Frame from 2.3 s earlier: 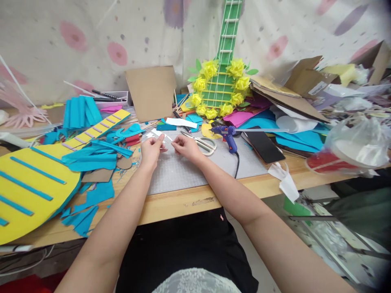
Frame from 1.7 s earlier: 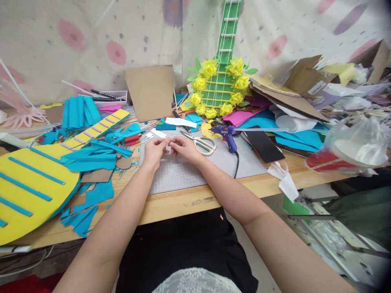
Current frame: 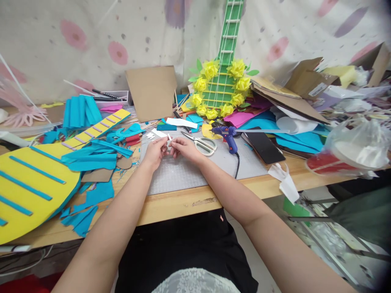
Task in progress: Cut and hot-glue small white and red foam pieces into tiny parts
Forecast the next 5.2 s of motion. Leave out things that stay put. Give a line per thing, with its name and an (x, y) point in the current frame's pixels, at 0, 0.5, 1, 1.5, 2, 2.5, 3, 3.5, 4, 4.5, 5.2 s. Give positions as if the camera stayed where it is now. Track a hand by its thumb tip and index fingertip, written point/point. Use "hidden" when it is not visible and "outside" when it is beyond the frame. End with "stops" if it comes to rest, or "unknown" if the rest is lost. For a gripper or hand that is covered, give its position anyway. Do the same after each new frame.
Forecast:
blue hot glue gun: (227, 134) (227, 134) (227, 134) (227, 134) (233, 127) (189, 128) (186, 135) stops
small white foam roll on a thin stick: (169, 142) (168, 142) (164, 139) (157, 138) (158, 138) stops
left hand: (170, 137)/(168, 143) (171, 137)/(166, 142) (165, 136)/(164, 139) (158, 135)/(157, 138) stops
right hand: (169, 143)/(171, 147) (169, 144)/(170, 148) (173, 140)/(175, 142) (231, 144)/(242, 148) (227, 130)/(228, 132) (181, 132)/(187, 140) (179, 140)/(184, 145) (179, 140)/(181, 142) stops

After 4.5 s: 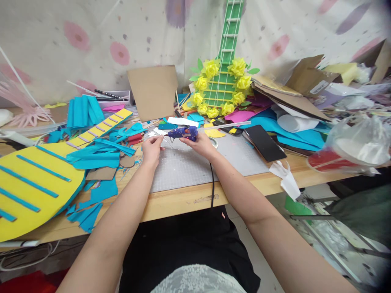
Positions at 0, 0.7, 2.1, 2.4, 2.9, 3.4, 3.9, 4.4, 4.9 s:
blue hot glue gun: (188, 133) (189, 135) (190, 132) (190, 133) (234, 129) (231, 134) stops
left hand: (163, 135)/(163, 137) (162, 134)/(162, 137) (164, 135)/(163, 135) (163, 134)/(162, 134) (162, 133)/(161, 133) (161, 133)/(161, 135) (165, 134)/(165, 137) (166, 133)/(167, 134) (172, 135)/(169, 137)
right hand: (179, 138)/(183, 139) (181, 140)/(183, 137) (183, 137)/(187, 141) (183, 139)/(187, 142) (227, 132)/(229, 137) (226, 139)/(236, 139) (170, 144)/(175, 142) (170, 142)/(173, 144) (169, 143)/(173, 145)

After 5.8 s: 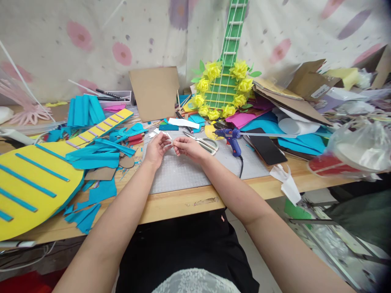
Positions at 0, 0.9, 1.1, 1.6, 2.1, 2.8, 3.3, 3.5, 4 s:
white-handled scissors: (203, 143) (203, 143) (203, 143) (203, 143) (203, 143) (203, 143) (199, 141) (199, 141) (184, 139)
left hand: (162, 129)/(165, 136) (169, 135)/(162, 132) (172, 139)/(158, 133) (171, 137)/(159, 134) (172, 139)/(159, 134) (175, 137)/(173, 139) (168, 136)/(167, 138) (170, 139)/(170, 140) (172, 139)/(169, 140)
right hand: (172, 142)/(175, 146) (171, 143)/(174, 148) (169, 145)/(172, 148) (170, 144)/(172, 148) (169, 146)/(172, 148) (168, 143)/(172, 147) (205, 144)/(205, 141) (204, 147)/(206, 143) (180, 149)/(186, 135)

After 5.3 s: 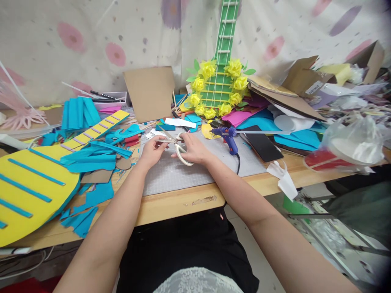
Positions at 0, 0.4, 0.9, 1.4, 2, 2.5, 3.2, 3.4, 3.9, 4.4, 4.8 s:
right hand: (172, 155)/(178, 141) (173, 155)/(178, 143) (174, 150)/(182, 148) (178, 151)/(185, 147) (177, 153)/(186, 149) (176, 153)/(184, 149) (173, 156)/(180, 148) (175, 154)/(180, 146) (179, 148)/(182, 144) (180, 152)/(184, 148) (181, 149)/(185, 147)

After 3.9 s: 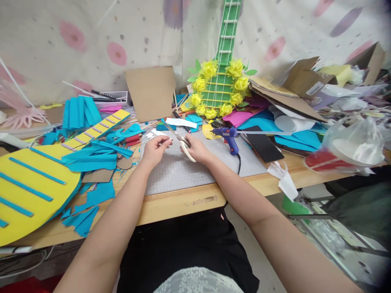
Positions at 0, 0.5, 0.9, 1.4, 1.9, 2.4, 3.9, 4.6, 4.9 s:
white-handled scissors: (182, 142) (184, 145) (184, 145) (189, 139) (187, 145) (190, 139) (201, 127) (202, 126) (205, 126)
small white foam roll on a thin stick: (170, 139) (169, 141) (170, 141) (168, 139) (169, 139) (169, 138) (151, 135) stops
left hand: (172, 140)/(171, 141) (170, 141)/(171, 144) (171, 139)/(172, 143) (170, 136)/(172, 141) (172, 139)/(171, 145) (172, 138)/(171, 141) (153, 139)/(152, 135) (151, 138)/(150, 135) (152, 140)/(151, 140)
right hand: (180, 148)/(183, 144) (181, 152)/(185, 148) (182, 149)/(186, 147) (185, 144)/(189, 142) (179, 153)/(187, 148) (181, 145)/(191, 144) (188, 137)/(197, 140) (190, 135)/(198, 138) (192, 134)/(198, 136)

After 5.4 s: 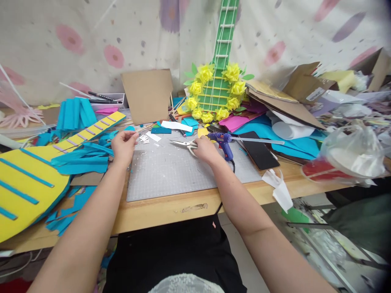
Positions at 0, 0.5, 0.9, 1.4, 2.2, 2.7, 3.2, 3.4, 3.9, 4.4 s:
short white foam strip: (153, 137) (153, 137) (151, 136) (162, 144) (159, 154) (159, 154) (161, 155) (162, 149) (162, 148) (158, 148)
left hand: (138, 133)/(136, 133) (135, 140)/(132, 137) (131, 138)/(127, 136) (131, 138)/(129, 135) (127, 134)/(130, 146) (131, 134)/(131, 144) (160, 153)/(157, 144) (158, 143)/(154, 137) (162, 146)/(163, 147) (146, 141)/(150, 142)
right hand: (195, 148)/(193, 146) (181, 142)/(181, 139) (157, 140)/(157, 138) (157, 139)/(157, 140) (171, 135)/(169, 135) (170, 134)/(169, 136) (169, 134)/(168, 131) (168, 141)/(167, 135) (159, 141)/(162, 141) (213, 155)/(225, 162)

